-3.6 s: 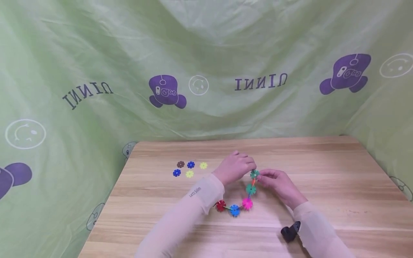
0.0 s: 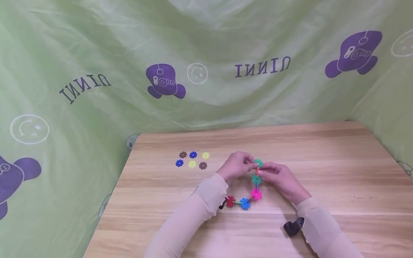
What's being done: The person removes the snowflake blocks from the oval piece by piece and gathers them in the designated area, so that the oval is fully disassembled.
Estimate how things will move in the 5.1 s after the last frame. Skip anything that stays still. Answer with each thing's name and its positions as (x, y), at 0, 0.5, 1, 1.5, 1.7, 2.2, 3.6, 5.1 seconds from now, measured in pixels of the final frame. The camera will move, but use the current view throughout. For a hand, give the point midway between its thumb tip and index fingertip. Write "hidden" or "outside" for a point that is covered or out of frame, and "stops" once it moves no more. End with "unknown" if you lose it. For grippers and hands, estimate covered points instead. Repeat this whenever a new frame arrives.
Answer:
teal snowflake block: (259, 163) (258, 164) (238, 155) (220, 156) (220, 156) hidden (219, 156) (219, 156)
orange snowflake block: (257, 172) (256, 172) (257, 169) (259, 170) (261, 170) (259, 170) hidden (213, 144)
light blue snowflake block: (245, 204) (245, 204) (245, 204) (246, 204) (247, 204) (246, 204) (252, 203) (255, 206)
light green snowflake block: (237, 203) (237, 203) (237, 203) (239, 203) (240, 203) (239, 203) (245, 205) (249, 209)
left hand: (258, 168) (259, 168) (240, 159) (220, 159) (220, 159) (248, 161) (255, 170) (214, 146)
right hand: (259, 171) (256, 172) (257, 172) (259, 173) (260, 173) (259, 172) (257, 176) (260, 179)

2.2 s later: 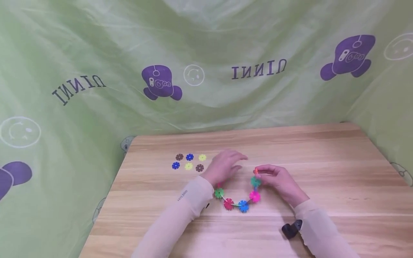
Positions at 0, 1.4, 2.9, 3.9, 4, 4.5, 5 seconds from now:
chain of interlocked snowflake blocks: (229, 204) (235, 207) (238, 212) (237, 210) stops
orange snowflake block: (256, 172) hidden (210, 145) (206, 149) stops
teal snowflake block: (256, 182) (252, 179) (255, 180) (252, 177) (252, 178) (250, 177) (249, 175)
light blue snowflake block: (255, 190) (255, 185) (258, 187) (255, 184) (256, 185) (254, 185) (252, 181)
light blue snowflake block: (243, 206) (249, 206) (252, 208) (251, 205) (251, 206) (250, 206) (251, 203)
light green snowflake block: (236, 206) (242, 207) (246, 211) (244, 208) stops
left hand: (244, 163) (252, 172) (211, 148) (236, 168) (243, 173) (251, 177) (250, 175)
right hand: (256, 174) (254, 178) (257, 181) (254, 176) (254, 177) (253, 179) (252, 183)

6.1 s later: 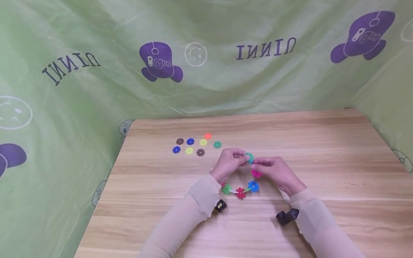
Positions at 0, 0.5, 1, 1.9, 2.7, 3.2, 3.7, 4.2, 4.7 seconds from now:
chain of interlocked snowflake blocks: (241, 193) (237, 192) (235, 192) (235, 191) (234, 192) (234, 193) (232, 192) (232, 192) (232, 197)
teal snowflake block: (249, 158) (228, 143) (209, 150) stops
light blue snowflake block: (252, 165) (257, 163) (257, 164) (253, 164) (251, 167) (252, 169) (249, 169) (248, 165) (232, 150)
left hand: (250, 158) (226, 143) (210, 150) (249, 161) (253, 164) (254, 165) (252, 166) (250, 162) (234, 144)
right hand: (252, 166) (256, 167) (257, 167) (257, 165) (254, 170) (254, 173) (253, 174) (253, 172) (254, 175)

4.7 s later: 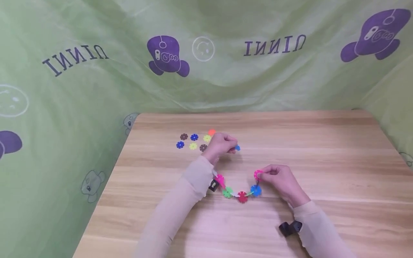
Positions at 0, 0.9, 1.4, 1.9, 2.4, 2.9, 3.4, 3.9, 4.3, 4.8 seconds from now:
chain of interlocked snowflake blocks: (236, 196) (238, 188) (240, 187) (239, 188) (237, 189) (236, 186) (231, 186) (236, 183) stops
light blue snowflake block: (237, 148) (184, 153) stops
pink snowflake block: (258, 175) (261, 168) (263, 167) (262, 167) (259, 167) (256, 164) (245, 150) (204, 154) (197, 157) (198, 157)
brown snowflake block: (257, 183) (260, 175) (261, 174) (260, 175) (257, 175) (254, 171) (252, 171) (259, 168) stops
light blue snowflake block: (256, 191) (258, 183) (260, 181) (258, 182) (256, 181) (253, 179) (251, 180) (256, 177) stops
light green snowflake block: (249, 194) (252, 186) (253, 185) (253, 187) (249, 186) (247, 183) (245, 184) (251, 182) stops
left hand: (240, 142) (183, 152) (192, 148) (255, 162) (260, 166) (259, 165) (245, 151) (207, 154) (199, 156) (209, 155)

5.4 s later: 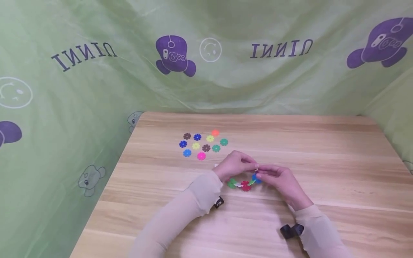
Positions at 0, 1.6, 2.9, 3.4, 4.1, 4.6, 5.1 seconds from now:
brown snowflake block: (257, 170) hidden hidden (212, 158) stops
light blue snowflake block: (257, 178) hidden (258, 177) (258, 176) (255, 169) (255, 168) (252, 166)
light green snowflake block: (252, 183) hidden (253, 182) (253, 182) (253, 176) (253, 175) (250, 173)

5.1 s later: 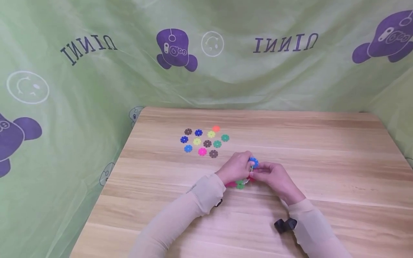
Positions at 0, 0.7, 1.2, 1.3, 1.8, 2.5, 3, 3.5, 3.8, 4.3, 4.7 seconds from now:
chain of interlocked snowflake blocks: (241, 184) (243, 182) (244, 182) (244, 183) (241, 181) (243, 180) (242, 180) (241, 179) (244, 177) stops
light blue snowflake block: (254, 163) (222, 138) (218, 140) stops
light green snowflake block: (251, 170) (262, 170) (262, 170) (262, 169) hidden hidden (256, 161) (244, 145) (229, 143) (226, 146) (225, 145)
left hand: (255, 166) (224, 141) (217, 136) (219, 135) (259, 169) (257, 171) (257, 169) (245, 152) (230, 148) (226, 145) (254, 164)
right hand: (252, 172) (261, 173) (262, 174) (262, 173) (258, 171) (257, 176) (256, 175) (258, 174) (261, 172) stops

